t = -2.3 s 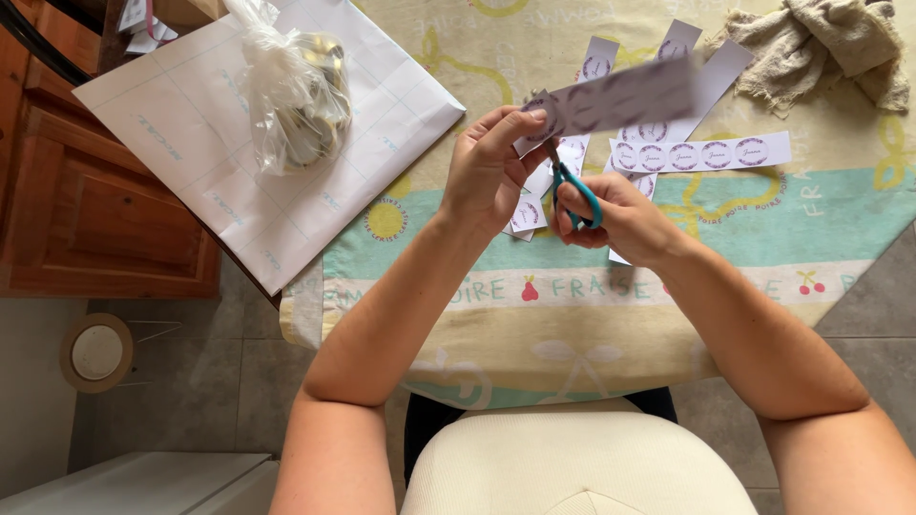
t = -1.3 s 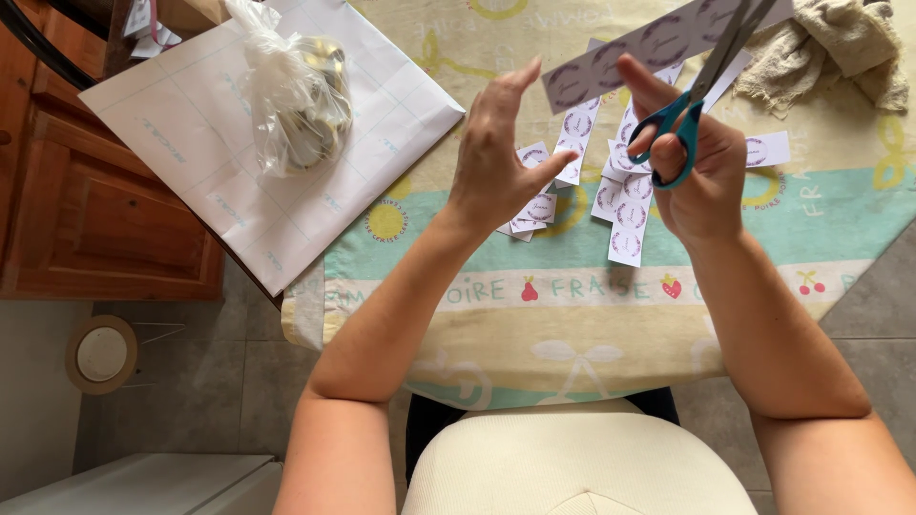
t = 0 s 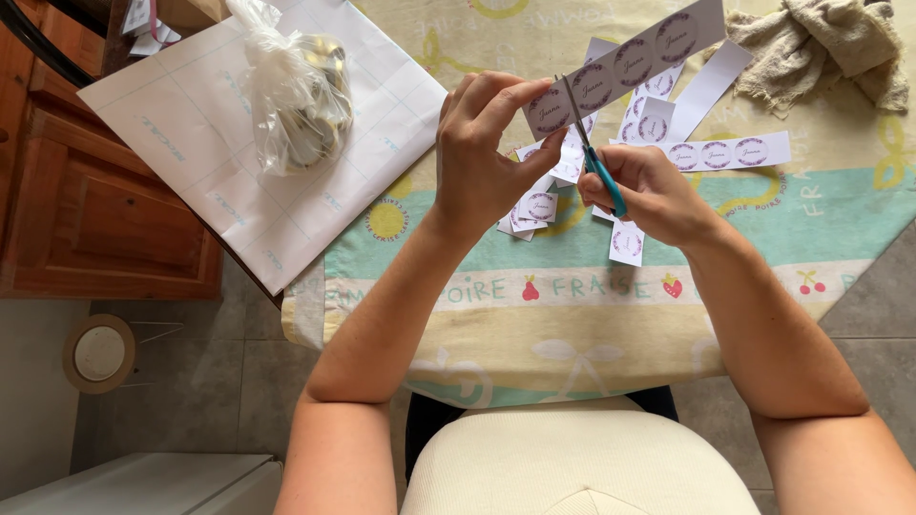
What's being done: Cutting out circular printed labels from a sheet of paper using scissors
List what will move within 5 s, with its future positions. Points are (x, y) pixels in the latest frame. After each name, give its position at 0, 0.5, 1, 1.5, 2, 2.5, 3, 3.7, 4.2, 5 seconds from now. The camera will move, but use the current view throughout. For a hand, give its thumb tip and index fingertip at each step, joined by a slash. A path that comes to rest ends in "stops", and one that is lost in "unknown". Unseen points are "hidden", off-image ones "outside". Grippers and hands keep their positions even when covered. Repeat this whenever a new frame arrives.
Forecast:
teal-handled scissors: (590, 152) (590, 150) (587, 206) (590, 221) (628, 199) (611, 198) (607, 198) (627, 184) (611, 186) (607, 188)
paper strip of purple round labels: (624, 66) (622, 62) (568, 114) (566, 123) (566, 112) (585, 134) (585, 135) (558, 119) (574, 147) (571, 152)
left hand: (560, 123)/(547, 84) (557, 122)/(544, 84) (528, 192)/(560, 150) (521, 206)/(559, 142) (528, 158)/(556, 112) (551, 180)/(578, 130) (549, 180)/(577, 132) (528, 142)/(566, 107) (547, 171)/(581, 134) (543, 174)/(581, 136)
right hand: (579, 178)/(596, 200) (581, 181)/(598, 204) (585, 233)/(631, 232) (602, 252)/(645, 248) (638, 233)/(678, 234) (616, 229)/(643, 236) (621, 228)/(629, 241) (632, 218)/(671, 219) (616, 218)/(656, 222) (618, 222)/(640, 233)

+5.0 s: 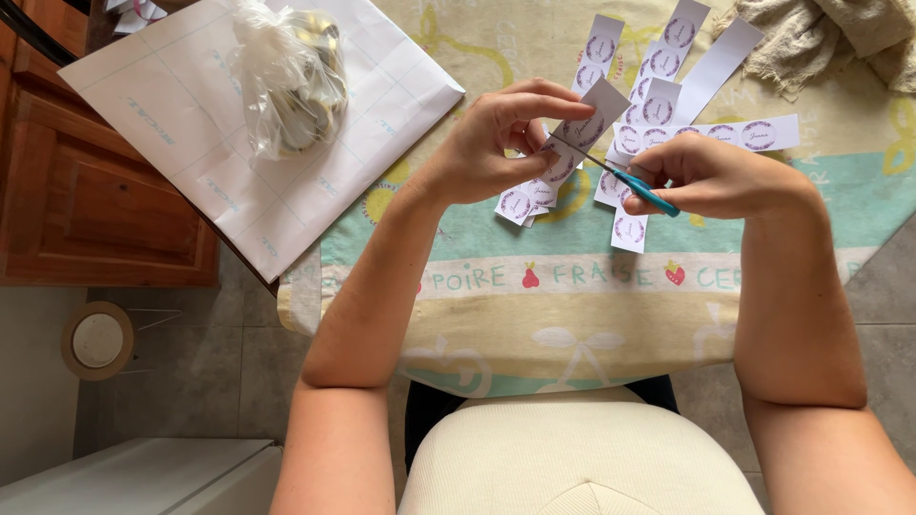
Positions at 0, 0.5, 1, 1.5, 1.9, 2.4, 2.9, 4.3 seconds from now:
teal-handled scissors: (614, 172) (660, 170) (678, 96) (644, 127) (647, 207) (614, 188) (608, 191) (603, 146)
paper strip of purple round labels: (578, 133) (570, 107) hidden hidden hidden hidden hidden hidden
paper strip of purple round labels: (590, 77) (590, 77) (590, 77) (583, 106) (540, 159) (540, 197) (545, 208) (551, 200)
left hand: (548, 156)/(589, 116) (543, 159)/(573, 106) (505, 155)/(517, 143) (547, 115)/(557, 85) (527, 121)/(551, 61) (539, 172)/(591, 123) (552, 176)/(597, 123) (570, 161)/(580, 119)
right hand: (625, 207)/(647, 218) (662, 205)/(693, 209) (669, 135)/(688, 155) (653, 164)/(586, 150) (652, 233)/(598, 218) (616, 221)/(646, 224) (611, 224)/(643, 222) (603, 195)/(570, 168)

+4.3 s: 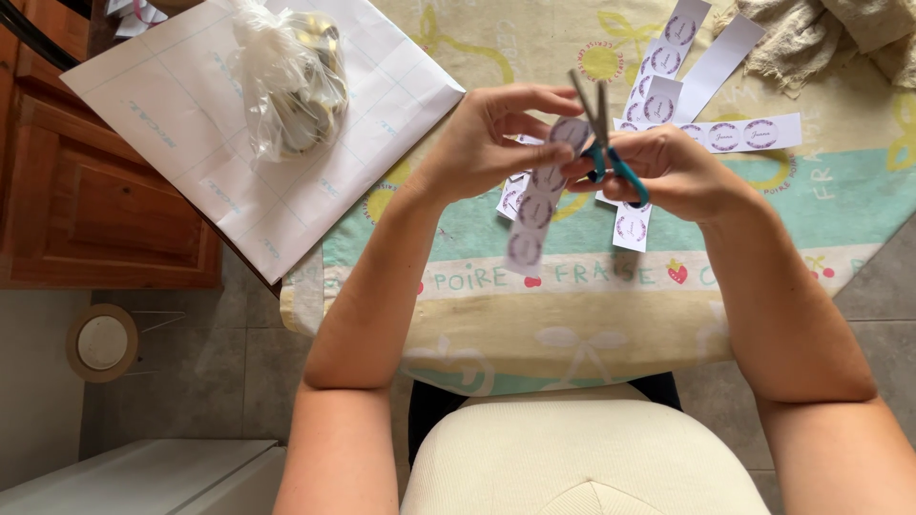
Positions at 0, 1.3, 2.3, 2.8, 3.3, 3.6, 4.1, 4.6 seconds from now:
teal-handled scissors: (603, 143) (599, 176) (606, 183) (607, 180) (608, 178) (647, 166) (623, 176) (607, 179)
paper strip of purple round labels: (545, 196) (535, 182) (543, 171) (544, 171) (535, 173) (522, 163) (551, 149) (558, 158)
left hand: (569, 158)/(579, 116) (550, 172)/(583, 118) (546, 172)/(573, 129) (547, 170)/(574, 129) (552, 164)/(561, 129) (541, 146)/(538, 132) (536, 162)/(565, 112) (539, 173)/(576, 127)
right hand: (603, 192)/(570, 166) (613, 206)/(635, 218) (613, 216)/(630, 224) (616, 211)/(639, 220) (622, 208)/(646, 222) (671, 198)/(681, 209) (628, 209)/(654, 213) (615, 214)/(637, 219)

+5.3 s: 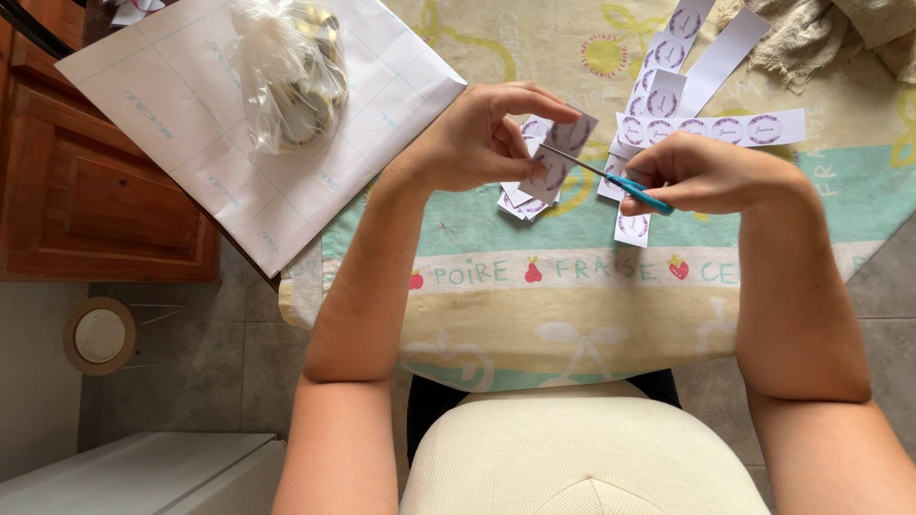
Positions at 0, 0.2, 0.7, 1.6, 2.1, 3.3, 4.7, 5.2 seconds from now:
teal-handled scissors: (608, 177) (678, 160) (664, 98) (601, 278) (659, 155) (616, 181) (617, 178) (611, 174)
paper strip of purple round labels: (558, 153) (528, 160) hidden hidden hidden hidden hidden hidden
paper strip of purple round labels: (711, 129) (711, 129) (720, 128) (538, 161) (553, 151) (549, 201) (550, 191) (549, 189)
left hand: (538, 168)/(573, 120) (522, 173)/(547, 125) (530, 147)/(530, 120) (546, 110)/(520, 35) (560, 126)/(568, 68) (563, 179)/(598, 131) (554, 171)/(584, 118) (555, 168)/(582, 113)
right hand: (625, 211)/(652, 218) (672, 178)/(687, 191) (670, 124)/(621, 109) (626, 315)/(532, 272) (649, 181)/(675, 186) (623, 211)/(658, 212) (620, 209)/(648, 214) (637, 203)/(650, 215)

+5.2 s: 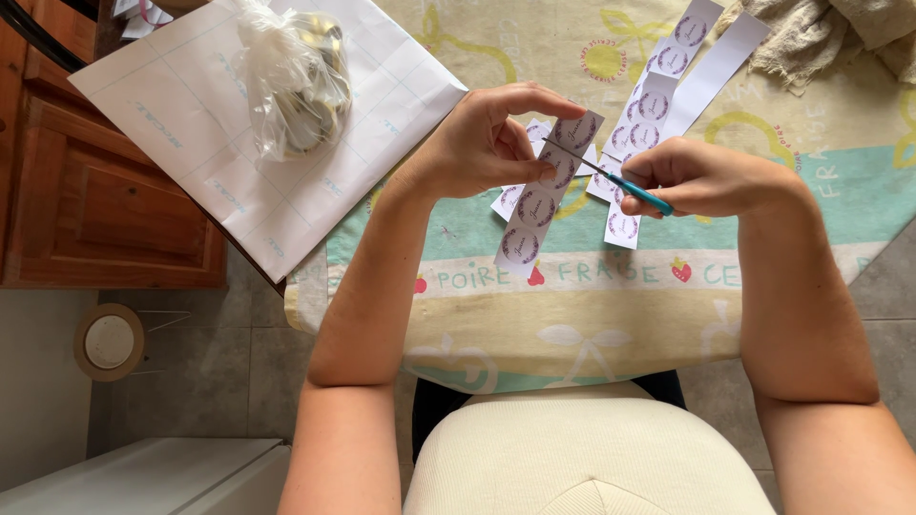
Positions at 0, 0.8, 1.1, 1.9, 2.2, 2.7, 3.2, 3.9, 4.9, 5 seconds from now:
teal-handled scissors: (611, 177) (650, 160) (612, 181) (603, 174) (636, 167) (614, 181) (602, 183) (741, 46) (668, 108) (679, 84)
paper strip of purple round labels: (548, 193) (536, 158) (546, 167) (543, 171) (532, 165) (547, 153) (555, 159) (538, 187) hidden hidden
paper strip of purple round labels: (641, 149) (641, 149) (641, 149) (641, 149) (641, 149) (641, 149) (641, 149) (641, 149) (589, 212) (572, 193)
left hand: (555, 172)/(580, 118) (535, 158)/(550, 108) (546, 166)/(568, 118) (553, 168)/(567, 131) (540, 142)/(544, 130) (538, 167)/(567, 117) (540, 173)/(576, 125) (534, 196)/(543, 167) (594, 174)/(616, 127) (569, 150)/(592, 136)
right hand: (638, 206)/(651, 218) (651, 198)/(696, 193) (617, 213)/(644, 212) (613, 205)/(641, 217) (642, 195)/(679, 210) (620, 213)/(640, 217) (614, 213)/(628, 220) (728, 65)/(708, 105) (639, 148)/(660, 107) (655, 132)/(653, 115)

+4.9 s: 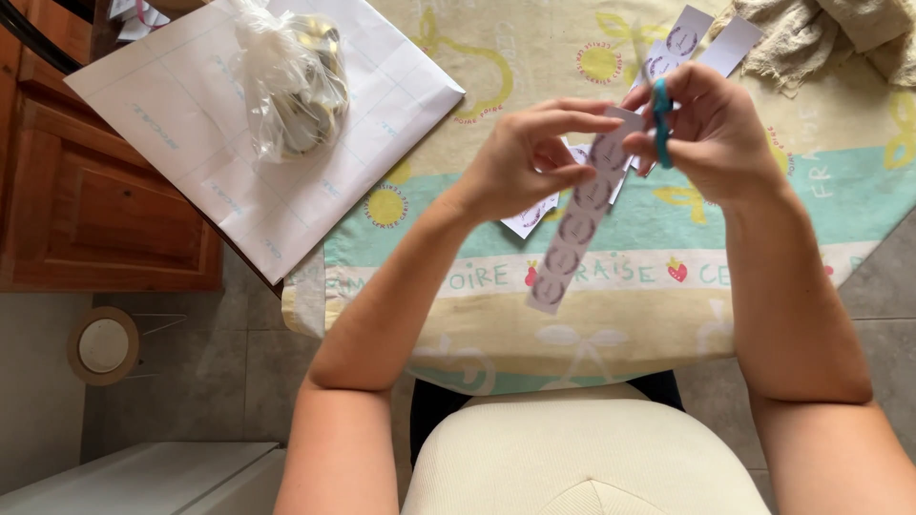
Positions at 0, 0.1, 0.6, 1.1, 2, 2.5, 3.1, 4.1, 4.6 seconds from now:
teal-handled scissors: (663, 107) (674, 84) (601, 177) (593, 182) (640, 160) (604, 180) (597, 183) (630, 177) (622, 175)
paper strip of purple round labels: (585, 209) (569, 189) (522, 192) (526, 200) (500, 205) (530, 196) (533, 198) (586, 141) (583, 147)
left hand: (590, 173)/(612, 127) (566, 149)/(588, 136) (547, 175)/(574, 121) (552, 185)/(582, 131) (539, 152)/(534, 139) (543, 181)/(564, 128) (544, 184)/(567, 131) (545, 150)/(557, 130) (545, 173)/(596, 123)
right hand: (635, 147)/(655, 107) (651, 131)/(649, 115) (607, 211)/(637, 208) (598, 215)/(628, 212) (649, 191)/(685, 193) (608, 212)/(645, 208) (606, 216)/(633, 221) (636, 211)/(670, 206) (626, 207)/(661, 206)

